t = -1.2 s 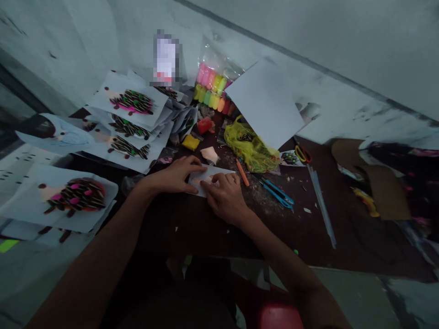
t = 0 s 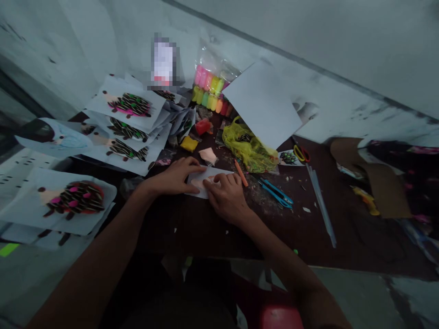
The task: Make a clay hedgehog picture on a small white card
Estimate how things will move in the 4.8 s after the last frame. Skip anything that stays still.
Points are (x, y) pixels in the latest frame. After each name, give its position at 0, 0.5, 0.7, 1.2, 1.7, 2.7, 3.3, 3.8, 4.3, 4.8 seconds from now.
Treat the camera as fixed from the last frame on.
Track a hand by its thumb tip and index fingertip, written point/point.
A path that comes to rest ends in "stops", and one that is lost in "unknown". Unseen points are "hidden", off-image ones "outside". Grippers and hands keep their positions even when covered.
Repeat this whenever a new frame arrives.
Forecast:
right hand: (208, 191)/(204, 182) (210, 188)/(207, 181) (216, 186)/(211, 178) (213, 191)/(208, 184) (211, 196)/(207, 189) (204, 198)/(198, 189) (209, 193)/(206, 185) (208, 190)/(206, 180) stops

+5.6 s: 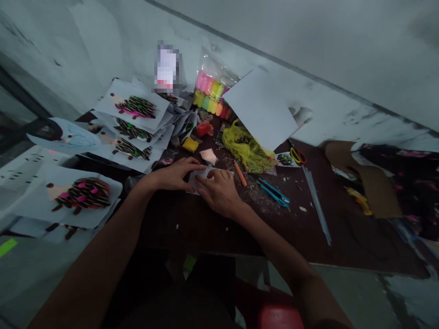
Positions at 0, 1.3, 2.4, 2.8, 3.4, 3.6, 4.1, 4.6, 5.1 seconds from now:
right hand: (197, 189)/(196, 178) (199, 194)/(193, 182) (202, 196)/(197, 185) (200, 198)/(196, 186) (205, 199)/(202, 187) (204, 200)/(202, 187) (200, 196)/(198, 181) (195, 195)/(194, 183) (191, 192)/(194, 181)

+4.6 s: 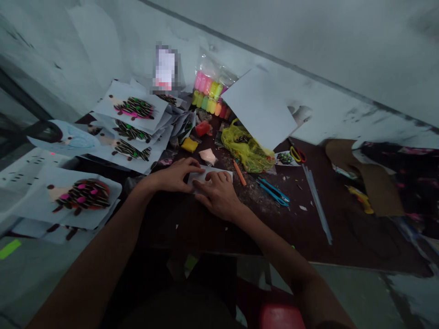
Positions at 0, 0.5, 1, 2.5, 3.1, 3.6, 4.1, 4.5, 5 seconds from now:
left hand: (192, 188)/(204, 173) (192, 188)/(204, 175) (192, 188)/(205, 173) (193, 188)/(205, 172) (195, 188)/(205, 174) (193, 186)/(204, 174) (202, 152)/(206, 148) (204, 156)/(202, 156) (213, 154)/(206, 151)
right hand: (194, 195)/(193, 183) (190, 192)/(193, 181) (194, 196)/(194, 181) (202, 200)/(201, 187) (206, 198)/(206, 189) (208, 193)/(208, 183) (230, 176)/(226, 176) (227, 176)/(223, 177) (220, 159)/(219, 161)

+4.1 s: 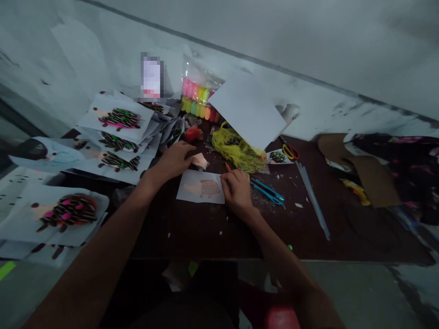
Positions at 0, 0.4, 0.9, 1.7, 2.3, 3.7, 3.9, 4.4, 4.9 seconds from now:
peach clay packet: (200, 161) (200, 161) (202, 154) (200, 158) (199, 160) hidden hidden (197, 139) (197, 139)
red clay packet: (193, 134) (193, 134) (193, 134) (193, 134) (193, 134) (202, 141) (204, 153) (206, 155) (203, 161)
left hand: (192, 156)/(196, 152) (195, 161)/(193, 161) (202, 158)/(195, 156) (203, 158)/(206, 155) (207, 160)/(201, 160) (198, 142)/(189, 132) (206, 147)/(206, 150) (207, 153)/(204, 147) (210, 168)/(211, 162)
right hand: (222, 178)/(218, 179) (219, 179)/(215, 180) (210, 162)/(209, 164) (212, 159)/(210, 162) (210, 160)/(210, 165) (200, 146)/(201, 142) (208, 155)/(207, 152) (211, 161)/(212, 163) (214, 163)/(211, 165)

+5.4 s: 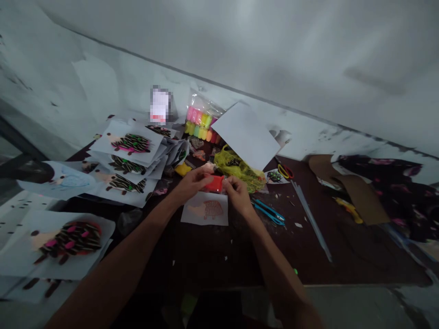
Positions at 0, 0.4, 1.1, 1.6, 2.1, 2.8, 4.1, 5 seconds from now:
red clay packet: (214, 184) (212, 162) (199, 160) stops
yellow clay packet: (182, 169) (187, 165) (207, 176) (206, 180) (207, 182) (205, 182) (202, 181) (198, 180)
left hand: (211, 178)/(212, 174) (185, 175)/(192, 171) (210, 174)/(211, 171) (207, 178)/(211, 174) (210, 180)/(211, 177) (211, 181)/(210, 178) (208, 180)/(203, 178) (204, 177)/(202, 174)
right hand: (223, 178)/(226, 189) (214, 162)/(216, 171) (217, 176)/(214, 178) (214, 180)/(212, 182) (212, 183)/(215, 186) (210, 185)/(212, 185) (208, 187)/(206, 179) (213, 190)/(215, 192)

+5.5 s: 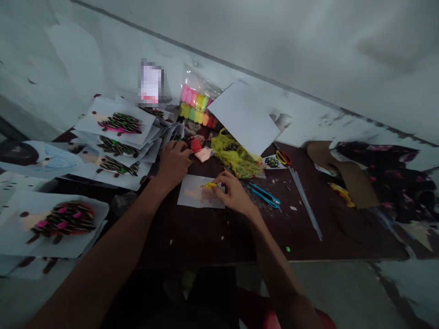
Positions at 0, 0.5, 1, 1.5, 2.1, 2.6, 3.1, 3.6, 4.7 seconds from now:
left hand: (190, 160)/(195, 156) (194, 174)/(200, 176) (196, 175)/(200, 178) (198, 177)/(202, 182) stops
right hand: (213, 186)/(212, 188) (209, 189)/(207, 189) (206, 187)/(207, 187) (204, 186)/(205, 187) (204, 185)/(201, 188) (207, 188)/(201, 186) (205, 190)/(199, 186) (212, 190)/(203, 184) (204, 187)/(199, 185)

